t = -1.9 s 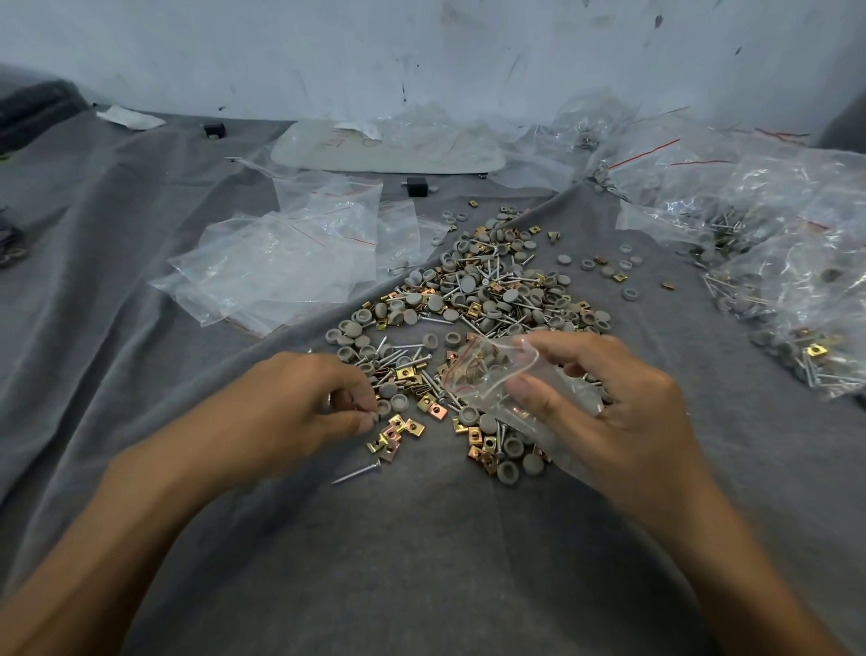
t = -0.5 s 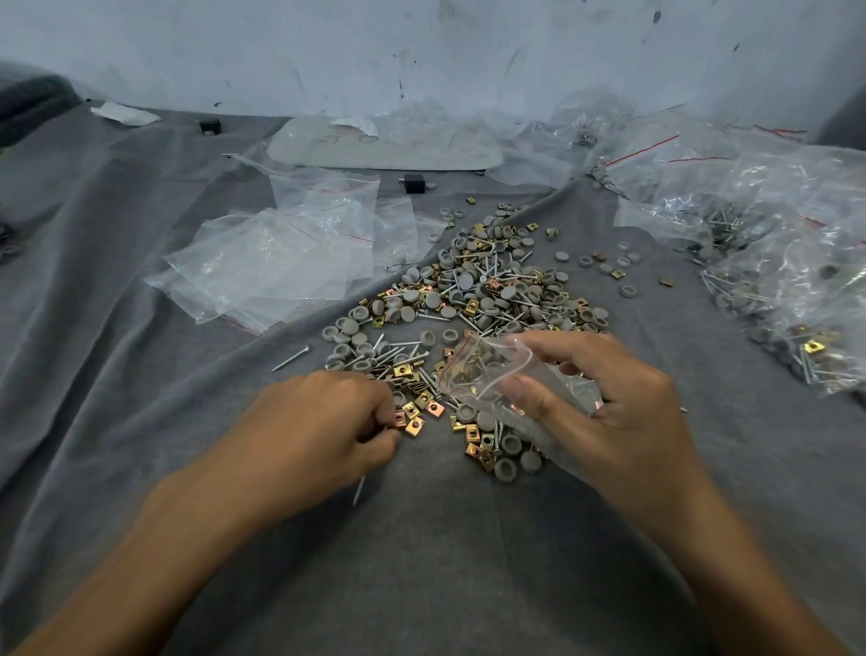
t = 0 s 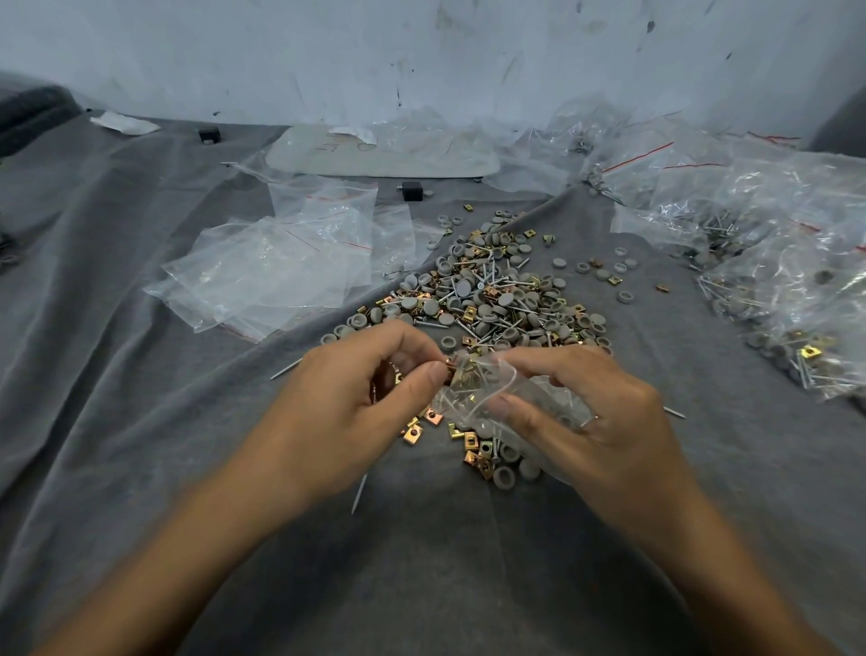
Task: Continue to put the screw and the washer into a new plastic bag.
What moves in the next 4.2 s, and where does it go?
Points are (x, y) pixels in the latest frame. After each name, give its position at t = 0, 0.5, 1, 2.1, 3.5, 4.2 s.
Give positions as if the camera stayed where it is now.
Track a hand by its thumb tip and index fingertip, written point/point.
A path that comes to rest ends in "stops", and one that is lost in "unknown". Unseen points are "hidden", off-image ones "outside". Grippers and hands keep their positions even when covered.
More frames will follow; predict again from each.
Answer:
square brass washer: (413, 433) (413, 433) (413, 433) (413, 433) (396, 374) hidden
left hand: (446, 372)/(442, 377) (454, 380)/(462, 364) (415, 412)/(411, 409) (431, 378)/(422, 360) (393, 357)/(394, 370) (441, 378)/(461, 371)
right hand: (494, 399)/(497, 353) (496, 403)/(495, 356) (508, 392)/(504, 348) (510, 394)/(507, 346) (519, 390)/(514, 344) (507, 397)/(504, 347)

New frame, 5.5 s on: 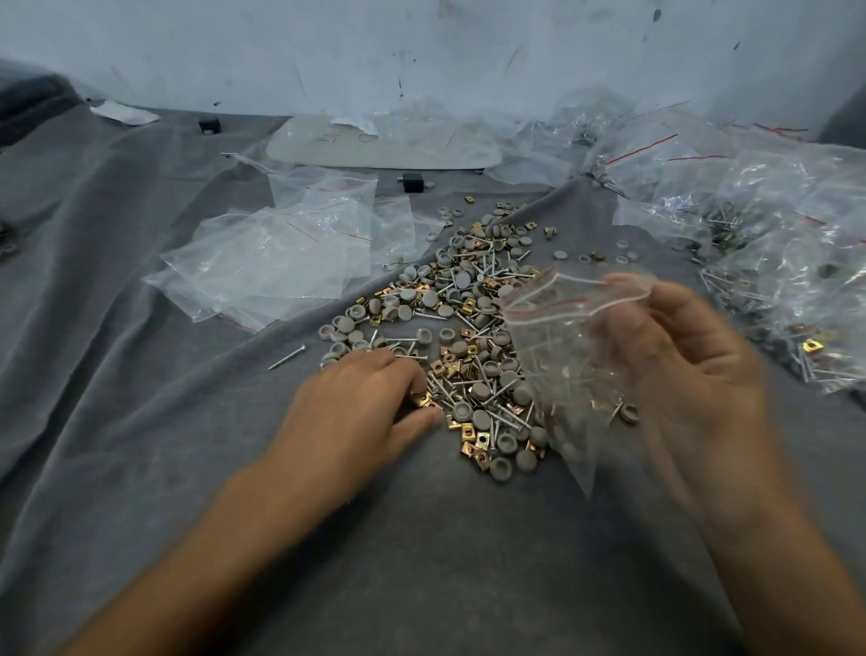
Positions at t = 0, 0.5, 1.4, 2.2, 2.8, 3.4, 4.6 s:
clear zip bag with red strip: (571, 368) (622, 349) (580, 357) (550, 369) (547, 370) (546, 371) (528, 379)
square brass washer: (426, 402) (424, 420) (423, 396) hidden hidden hidden hidden
left hand: (448, 406)/(426, 385) (434, 424)/(425, 407) (429, 406)/(447, 388) (392, 348)/(415, 353) (411, 346)/(400, 363) (422, 389)/(420, 380) (454, 329)/(472, 301)
right hand: (627, 314)/(612, 289) (681, 290)/(653, 276) (639, 297)/(617, 288) (593, 323)/(581, 295) (584, 329)/(579, 298) (581, 329)/(573, 296) (555, 338)/(541, 300)

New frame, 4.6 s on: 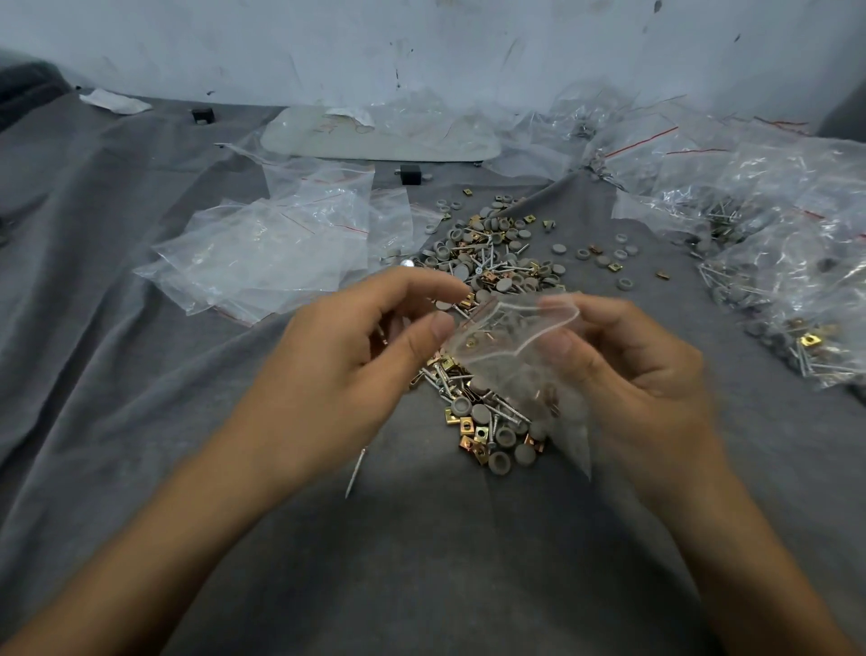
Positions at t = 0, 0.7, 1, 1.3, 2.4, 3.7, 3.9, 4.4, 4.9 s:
clear zip bag with red strip: (528, 372) (550, 360) (531, 372) (512, 383) (528, 372) (522, 373) stops
long silver screw: (356, 472) (357, 454) (373, 414) (398, 351) hidden hidden hidden hidden hidden
left hand: (453, 321)/(472, 293) (375, 494)/(385, 435) (366, 447)/(375, 425) (400, 363)/(380, 350) (375, 355)/(382, 327) (378, 367)/(385, 362) (390, 386)/(396, 374) (401, 397)/(386, 393) (389, 397)/(375, 398)
right hand: (556, 331)/(542, 293) (607, 310)/(585, 284) (564, 337)/(555, 301) (535, 346)/(521, 308) (558, 335)/(550, 293) (551, 336)/(541, 294) (550, 336)/(539, 297) (549, 336)/(538, 299) (547, 339)/(533, 302)

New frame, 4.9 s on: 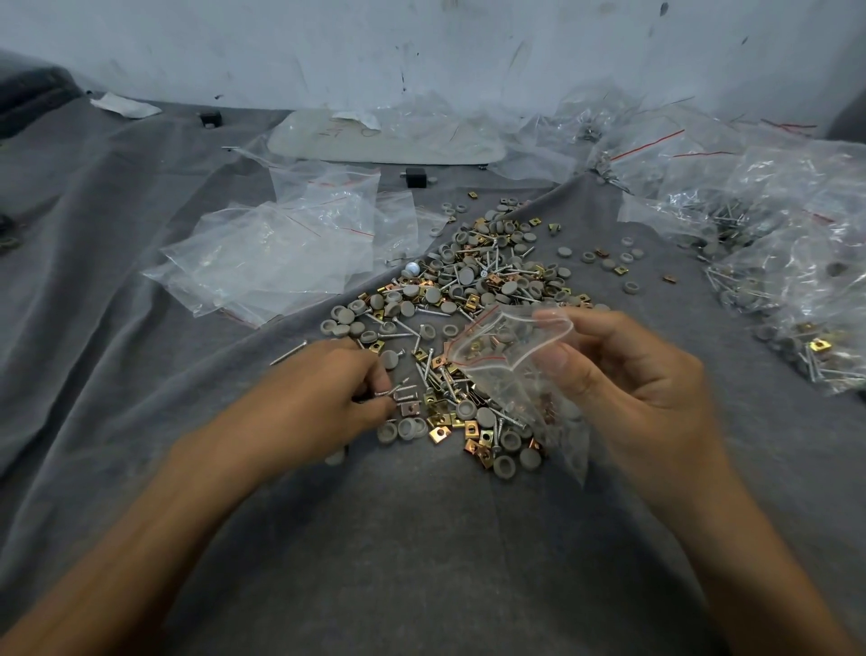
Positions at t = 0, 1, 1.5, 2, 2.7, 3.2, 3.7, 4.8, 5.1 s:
long silver screw: (392, 392) (394, 277) (464, 321) hidden hidden hidden hidden hidden hidden
long silver screw: hidden (399, 397) (399, 397) (399, 397) (400, 402) (391, 396) (415, 284) hidden hidden
left hand: (393, 400)/(380, 401) (416, 304)/(418, 297) (470, 346)/(487, 322) (438, 319)/(456, 309) (387, 400)/(375, 401) (382, 398)/(364, 397) (409, 314)/(401, 314) (379, 424)/(378, 419) (371, 429)/(370, 424)
right hand: (552, 344)/(539, 306) (542, 351)/(529, 314) (534, 357)/(521, 323) (542, 348)/(529, 316) (551, 348)/(537, 311) (544, 351)/(530, 314) (541, 355)/(526, 324) (541, 347)/(528, 316) (543, 349)/(528, 316)

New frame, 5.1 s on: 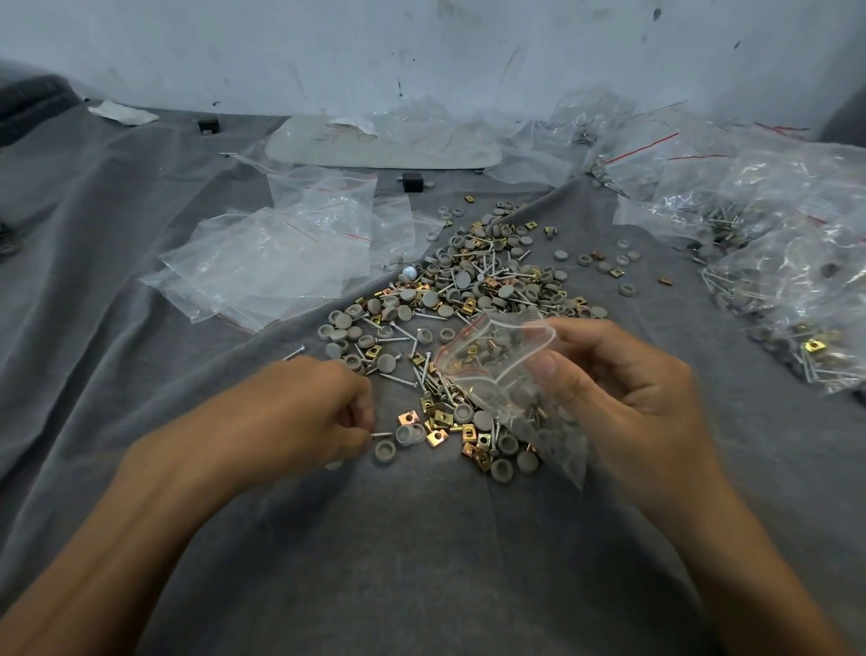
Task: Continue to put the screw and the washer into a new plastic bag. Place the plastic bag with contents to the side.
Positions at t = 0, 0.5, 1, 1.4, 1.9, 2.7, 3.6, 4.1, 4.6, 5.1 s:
clear zip bag with red strip: (516, 390) (510, 389) (518, 393) (534, 408) (523, 392) (548, 392) hidden hidden outside hidden
long silver screw: (380, 434) (391, 318) hidden hidden hidden hidden hidden hidden hidden hidden
left hand: (369, 433)/(368, 428) (417, 323)/(416, 337) (460, 331)/(472, 321) (490, 348)/(517, 331) (475, 319)/(481, 331) (504, 299)/(507, 309) unknown
right hand: (538, 352)/(523, 320) (536, 361)/(521, 330) (541, 356)/(525, 326) (595, 343)/(545, 331) (601, 312)/(529, 301) (516, 337)/(528, 335) unknown

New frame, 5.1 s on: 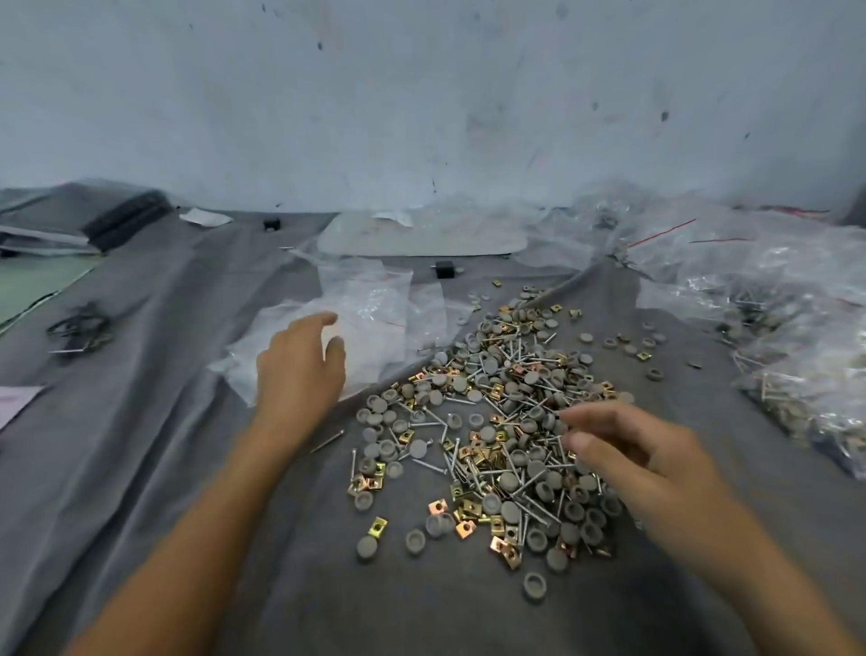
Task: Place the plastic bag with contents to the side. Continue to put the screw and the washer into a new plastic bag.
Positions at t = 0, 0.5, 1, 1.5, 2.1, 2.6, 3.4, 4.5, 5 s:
clear zip bag with red strip: (291, 349) (339, 354) (476, 469) (484, 478) (469, 451) (456, 432) (507, 436) (562, 554) (564, 545)
left hand: (338, 340)/(328, 317) (346, 324)/(352, 320) (459, 498)/(455, 494) (525, 567)/(482, 479) (430, 439)/(449, 426) (433, 422)/(452, 428) (443, 439)/(462, 437) (488, 536)/(528, 515) (494, 526)/(527, 482)
right hand: (568, 439)/(557, 412) (545, 445)/(530, 425) (495, 438)/(491, 479) (507, 460)/(542, 470) (438, 552)/(502, 366) (499, 498)/(569, 349) (563, 433)/(560, 394) (492, 600)/(485, 499) (501, 564)/(493, 463)

